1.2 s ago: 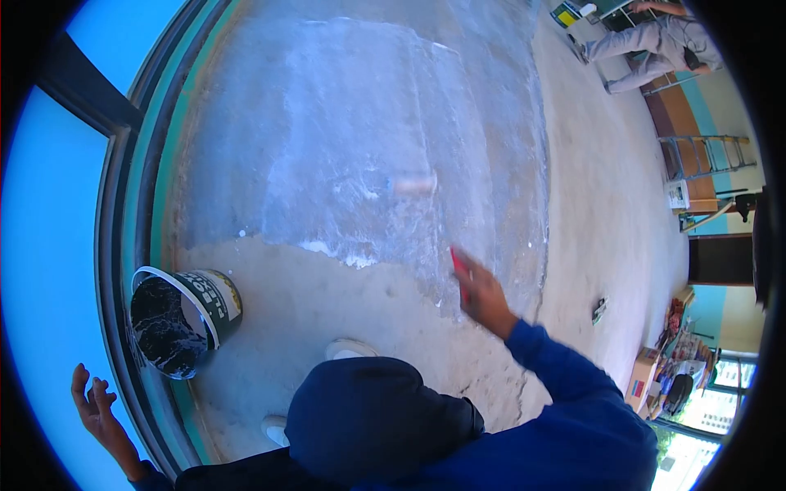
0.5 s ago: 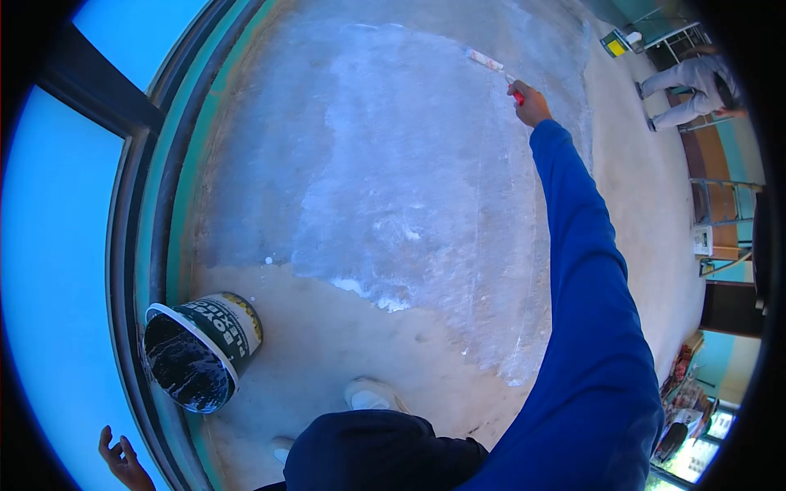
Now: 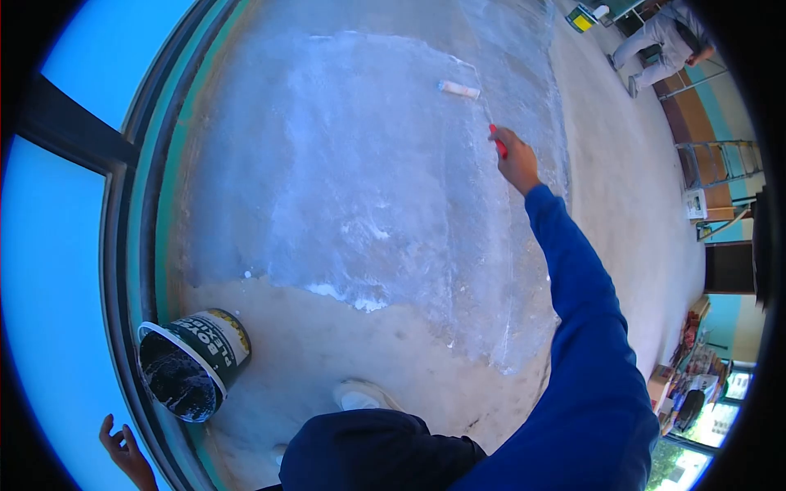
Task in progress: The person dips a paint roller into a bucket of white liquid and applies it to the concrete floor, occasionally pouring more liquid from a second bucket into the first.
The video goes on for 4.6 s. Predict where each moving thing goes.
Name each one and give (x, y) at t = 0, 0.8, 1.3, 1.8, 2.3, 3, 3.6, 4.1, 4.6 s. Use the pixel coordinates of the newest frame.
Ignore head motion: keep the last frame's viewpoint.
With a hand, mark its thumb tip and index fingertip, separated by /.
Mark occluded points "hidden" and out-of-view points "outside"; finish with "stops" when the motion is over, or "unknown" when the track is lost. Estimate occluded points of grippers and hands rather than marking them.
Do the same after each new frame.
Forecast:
small paint roller with red handle: (483, 110) (481, 202) (451, 296) (405, 349) (362, 325) (316, 372) (252, 331) (249, 175) (227, 316)
left hand: (120, 427)/(105, 415) (123, 433)/(109, 420) (121, 443)/(107, 427) (120, 465)/(107, 447) (123, 473)/(107, 454) (120, 475)/(103, 458) (120, 477)/(103, 457) (118, 468)/(105, 453) (116, 459)/(105, 441)
right hand: (505, 150)/(494, 139) (501, 260)/(495, 246) (466, 360)/(457, 349) (440, 409)/(423, 402) (399, 378)/(384, 371) (365, 412)/(342, 411) (282, 373)/(263, 367) (263, 208)/(250, 203) (257, 364)/(238, 362)

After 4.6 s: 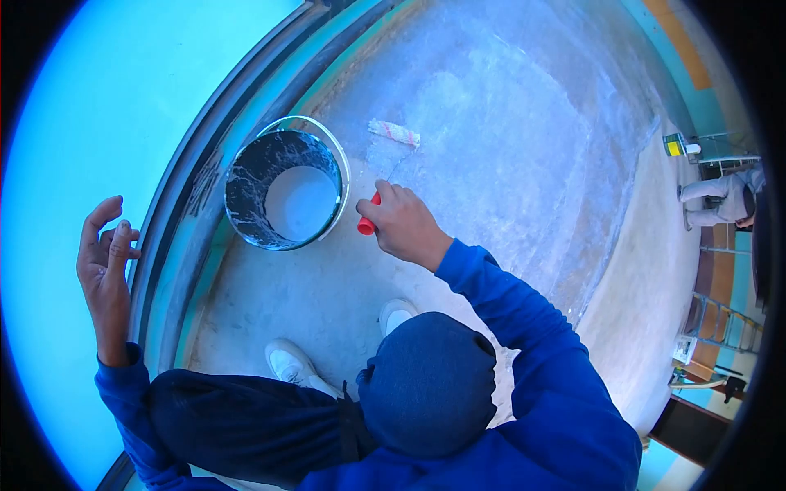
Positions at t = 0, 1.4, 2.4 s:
small paint roller with red handle: (393, 166) (514, 52) (543, 70)
left hand: (123, 226)/(117, 202) (135, 228)/(125, 216) (140, 228)/(133, 215)
right hand: (381, 224)/(368, 211) (512, 75)/(506, 67) (538, 92)/(534, 83)

